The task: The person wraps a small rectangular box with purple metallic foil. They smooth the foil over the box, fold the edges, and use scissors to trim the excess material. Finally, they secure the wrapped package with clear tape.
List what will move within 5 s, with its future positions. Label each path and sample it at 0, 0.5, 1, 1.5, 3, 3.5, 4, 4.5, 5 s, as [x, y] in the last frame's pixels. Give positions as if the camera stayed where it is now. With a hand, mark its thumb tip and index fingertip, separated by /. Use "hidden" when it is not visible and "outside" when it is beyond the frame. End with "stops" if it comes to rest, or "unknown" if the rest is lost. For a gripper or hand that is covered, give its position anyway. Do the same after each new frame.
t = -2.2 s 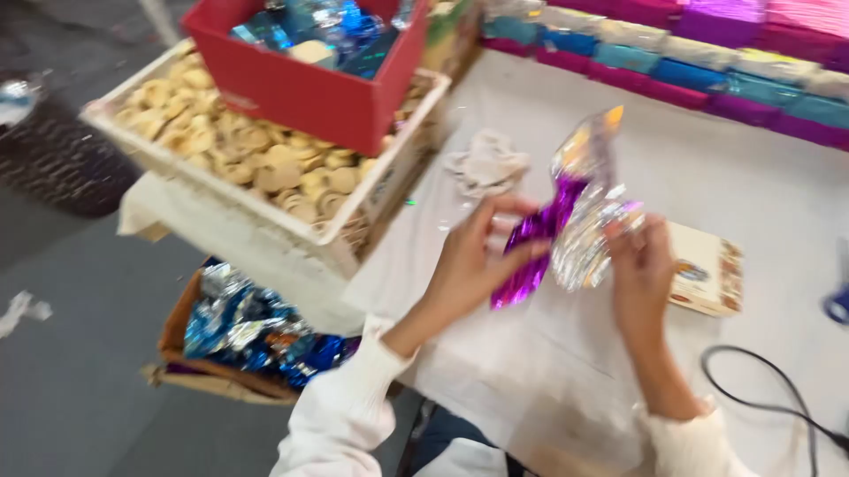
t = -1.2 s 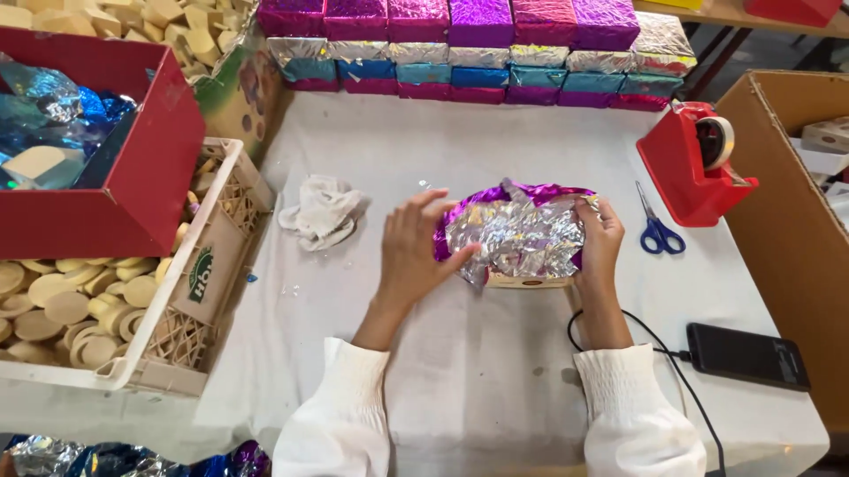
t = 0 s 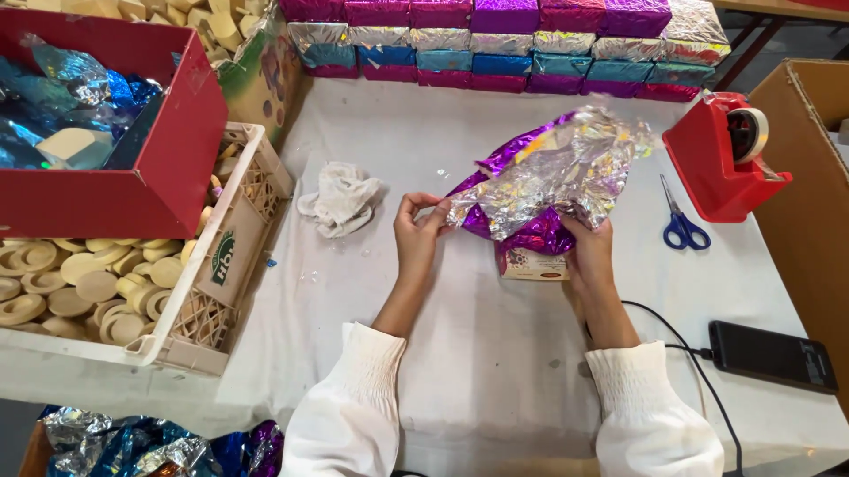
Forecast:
purple and silver foil sheet: [547, 179] [511, 196] [496, 214] [428, 267] [484, 256] [494, 261] [498, 259] [489, 246] [489, 255]
left hand: [445, 201]/[436, 201] [455, 205]/[438, 208] [421, 196]/[419, 194] [446, 220]/[433, 200] [448, 210]/[452, 198] [459, 228]/[468, 205] [462, 231]/[467, 215] [446, 228]/[457, 209] [449, 227]/[455, 212]
right hand: [562, 215]/[570, 194] [533, 235]/[535, 213] [640, 206]/[679, 166] [446, 219]/[468, 137] [502, 227]/[485, 181] [491, 221]/[493, 211] [491, 226]/[487, 213] [488, 233]/[475, 184] [486, 222]/[486, 214]

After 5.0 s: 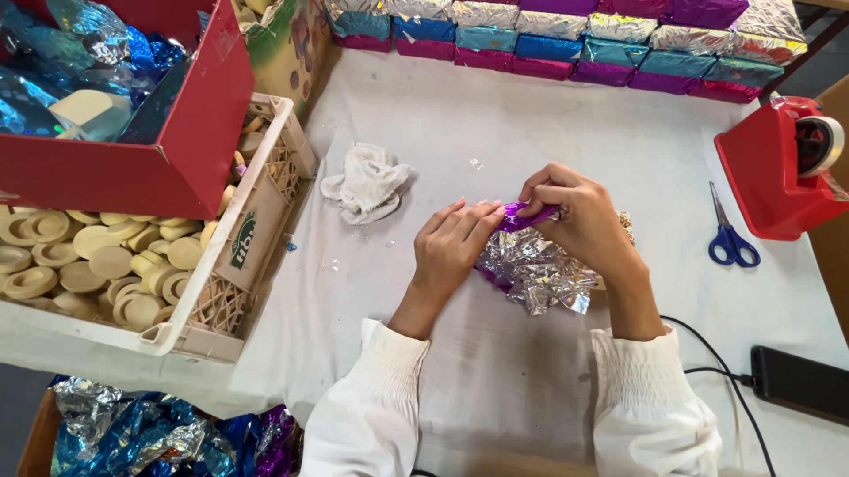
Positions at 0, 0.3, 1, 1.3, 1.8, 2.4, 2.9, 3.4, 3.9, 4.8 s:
purple and silver foil sheet: [533, 256] [539, 249] [488, 228] [479, 227] [462, 221] [460, 221] [457, 217] stops
left hand: [491, 221]/[500, 206] [496, 213]/[494, 191] [490, 196]/[488, 193] [484, 195]/[481, 193] [494, 205]/[487, 203] [492, 208]/[488, 199] [473, 198]/[471, 189] [485, 209]/[482, 198] [487, 211]/[484, 199] [491, 211]/[491, 192]
right hand: [532, 219]/[535, 211] [550, 200]/[541, 189] [521, 211]/[515, 196] [509, 202]/[508, 195] [504, 208]/[507, 203] [510, 207]/[513, 202] [544, 183]/[538, 184] [505, 200]/[506, 194] [506, 208]/[507, 202] [517, 202]/[513, 199]

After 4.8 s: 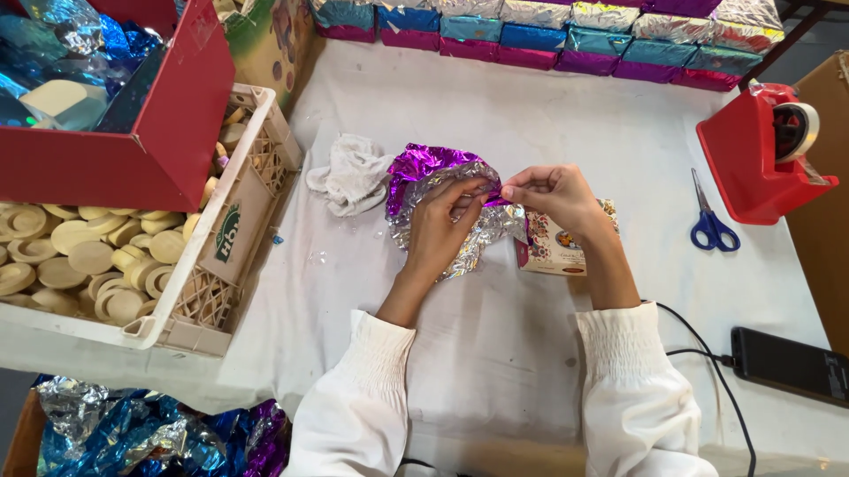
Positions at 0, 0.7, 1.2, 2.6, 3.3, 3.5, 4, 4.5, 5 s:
purple and silver foil sheet: [448, 201] [448, 201] [445, 198] [443, 197] [447, 196] [449, 194] [452, 191] [445, 176] [446, 156]
left hand: [482, 199]/[482, 180] [481, 199]/[480, 178] [484, 196]/[472, 197] [471, 197]/[469, 188] [485, 203]/[484, 196] [485, 204]/[483, 198] [486, 197]/[479, 195] [478, 204]/[477, 195] [477, 200]/[474, 191]

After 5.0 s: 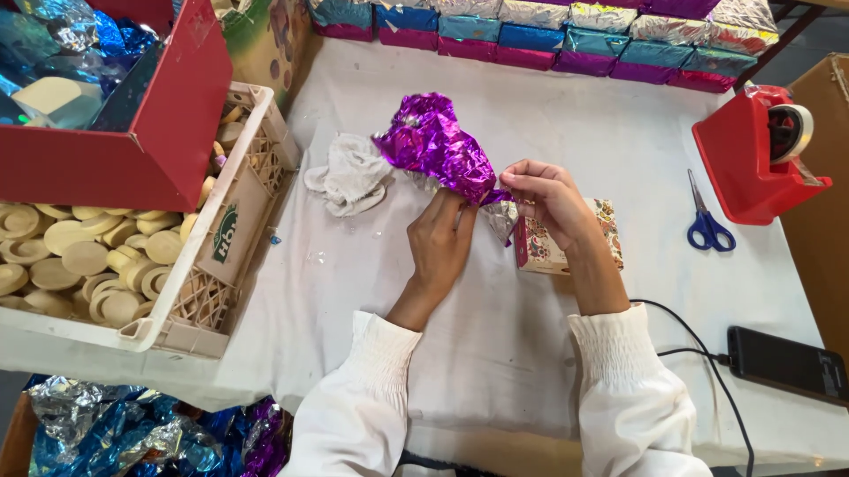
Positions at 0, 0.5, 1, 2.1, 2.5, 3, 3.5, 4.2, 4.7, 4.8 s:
purple and silver foil sheet: [442, 155] [442, 136] [413, 170] [415, 180] [434, 181] [436, 179] [432, 179] [434, 177] [513, 203] [515, 199]
left hand: [472, 200]/[469, 191] [469, 189]/[459, 186] [480, 191]/[459, 176] [485, 197]/[481, 202] [486, 202]/[481, 199] [477, 201]/[473, 196] [479, 198]/[473, 190] [477, 203]/[475, 187] [489, 228]/[493, 217] [422, 179]/[458, 178]
right hand: [509, 175]/[505, 176] [517, 167]/[511, 166] [497, 175]/[493, 171] [508, 169]/[503, 166] [572, 139]/[569, 136] [732, 155]/[736, 148] [765, 259]/[762, 256] [576, 182]/[602, 148] [575, 185]/[582, 158] [579, 188]/[593, 156]

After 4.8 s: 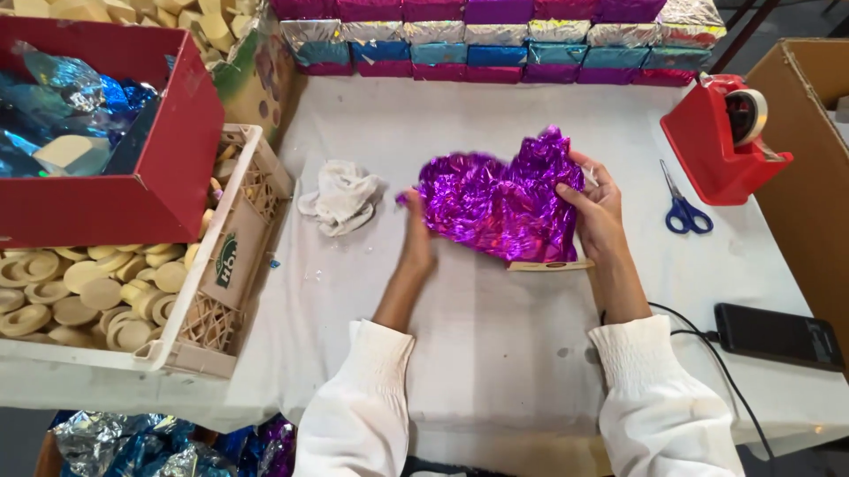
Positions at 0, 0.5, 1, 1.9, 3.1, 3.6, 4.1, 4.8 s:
purple and silver foil sheet: [501, 203] [512, 212] [504, 240] [502, 239] [536, 210] [537, 183] [532, 204] [536, 218]
left hand: [412, 195]/[447, 191] [436, 193]/[437, 167] [457, 212]/[440, 184] [450, 214]/[440, 180] [427, 199]/[397, 187] [438, 200]/[412, 183] [451, 210]/[434, 182] [466, 209]/[467, 207]
right hand: [560, 185]/[569, 154] [552, 198]/[559, 166] [535, 204]/[543, 188] [557, 189]/[553, 180] [614, 169]/[621, 172] [620, 158]/[686, 98] [463, 152]/[481, 108] [469, 178]/[476, 170]

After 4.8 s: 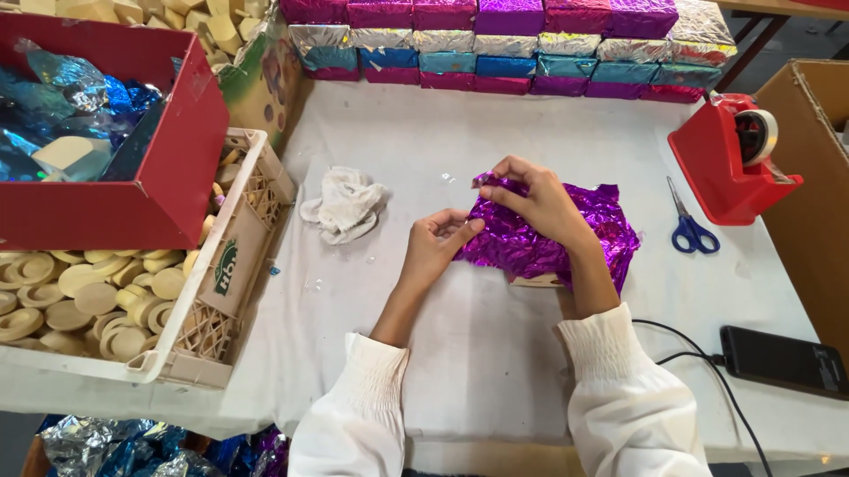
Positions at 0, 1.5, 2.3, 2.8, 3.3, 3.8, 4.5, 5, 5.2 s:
purple and silver foil sheet: [550, 235] [545, 247] [544, 250] [547, 263] [571, 256] [551, 259] [491, 202] [495, 194] [512, 173]
small purple foil scrap: hidden hidden hidden hidden [414, 188] [403, 217] hidden hidden hidden
left hand: [480, 222]/[479, 220] [460, 217]/[447, 205] [450, 218]/[445, 209] [452, 224]/[434, 207] [419, 209]/[400, 192] [396, 207]/[380, 202] [398, 188]/[398, 182] [398, 198]/[388, 191] [394, 203]/[384, 195]
right hand: [484, 192]/[491, 183] [483, 205]/[488, 167] [496, 199]/[502, 168] [473, 252]/[467, 187] [494, 245]/[485, 207] [482, 221]/[486, 201] [582, 197]/[606, 163] [589, 176]/[593, 170] [632, 137]/[638, 139]

